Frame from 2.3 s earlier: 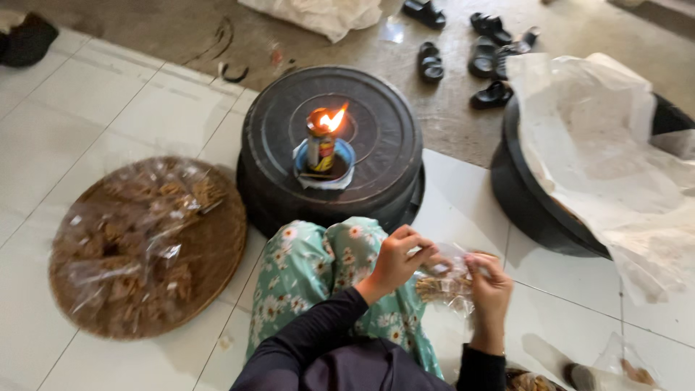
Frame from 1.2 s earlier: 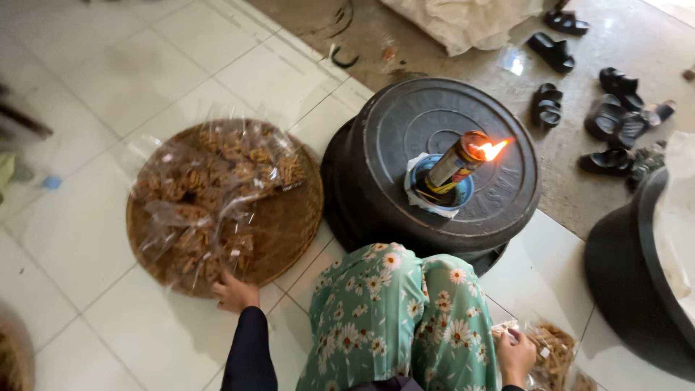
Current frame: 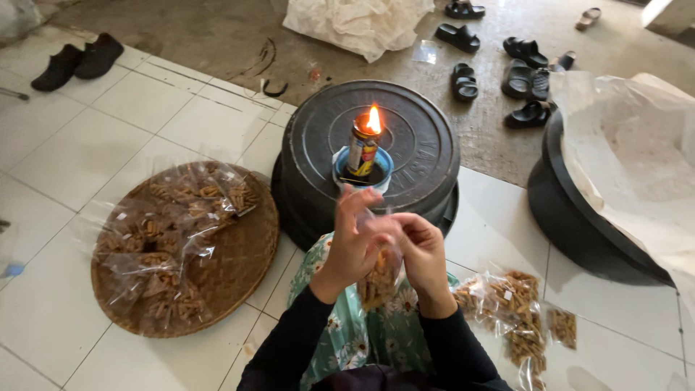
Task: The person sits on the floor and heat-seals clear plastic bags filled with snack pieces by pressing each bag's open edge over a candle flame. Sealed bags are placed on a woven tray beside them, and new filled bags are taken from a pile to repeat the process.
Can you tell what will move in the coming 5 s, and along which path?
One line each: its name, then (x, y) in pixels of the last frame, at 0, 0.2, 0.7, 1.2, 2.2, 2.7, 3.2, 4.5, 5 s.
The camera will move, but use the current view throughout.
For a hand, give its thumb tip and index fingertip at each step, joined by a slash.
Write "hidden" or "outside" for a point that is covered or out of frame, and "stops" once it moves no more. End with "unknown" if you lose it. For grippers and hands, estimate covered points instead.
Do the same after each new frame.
clear plastic bag of snack sticks: (379, 272) (395, 231) (397, 221) (391, 221) (394, 238) (395, 245) (389, 249) (389, 265) (387, 264)
left hand: (395, 236)/(392, 220) (391, 228)/(383, 203) (381, 203)/(379, 197) (374, 207)/(378, 198) (401, 218)/(396, 211) (395, 233)/(390, 223) (380, 238)/(373, 239) (368, 260)/(362, 262) (374, 261)/(356, 248)
right hand: (393, 230)/(390, 220) (417, 218)/(415, 218) (425, 199)/(423, 193) (430, 196)/(431, 192) (417, 214)/(418, 209) (403, 227)/(401, 217) (424, 232)/(415, 230) (410, 250)/(405, 245) (401, 255)/(395, 246)

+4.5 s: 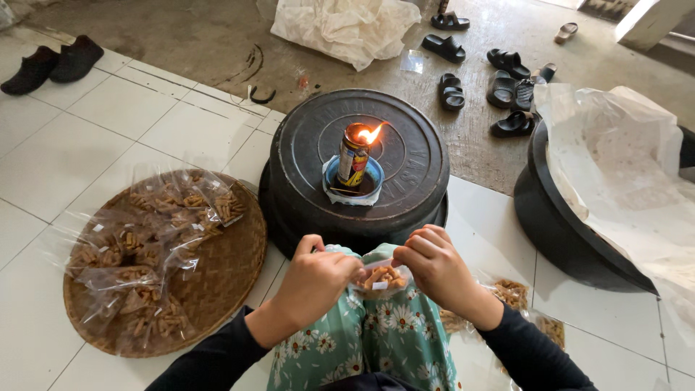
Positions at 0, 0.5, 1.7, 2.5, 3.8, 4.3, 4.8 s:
clear plastic bag of snack sticks: (382, 278) (381, 278) (365, 238) (360, 211) (364, 208) (366, 207) (370, 205)
left hand: (360, 273)/(354, 275) (366, 275)/(348, 260) (357, 198)/(353, 198) (341, 182)/(341, 186) (347, 176)/(347, 180) stops
right hand: (403, 262)/(398, 257) (394, 267)/(388, 259) (381, 194)/(372, 194) (373, 176)/(370, 176) (380, 174)/(377, 173) (384, 173)/(381, 172) (387, 170)/(385, 169)

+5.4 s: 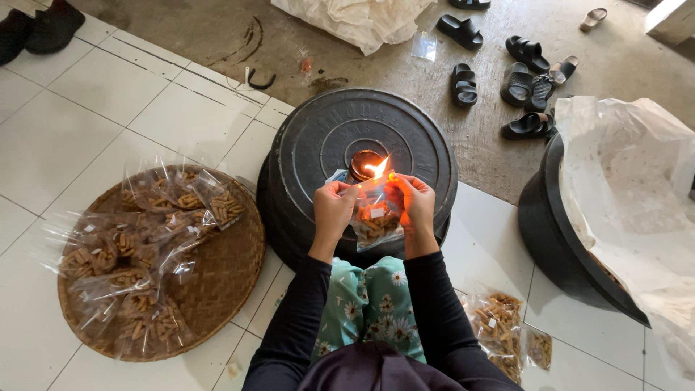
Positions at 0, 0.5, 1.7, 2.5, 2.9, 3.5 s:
right hand: (396, 177)/(395, 176) (399, 175)/(398, 175) (396, 176)/(395, 175) (402, 175)/(401, 174) (412, 178)/(406, 170) (415, 176)/(407, 172)

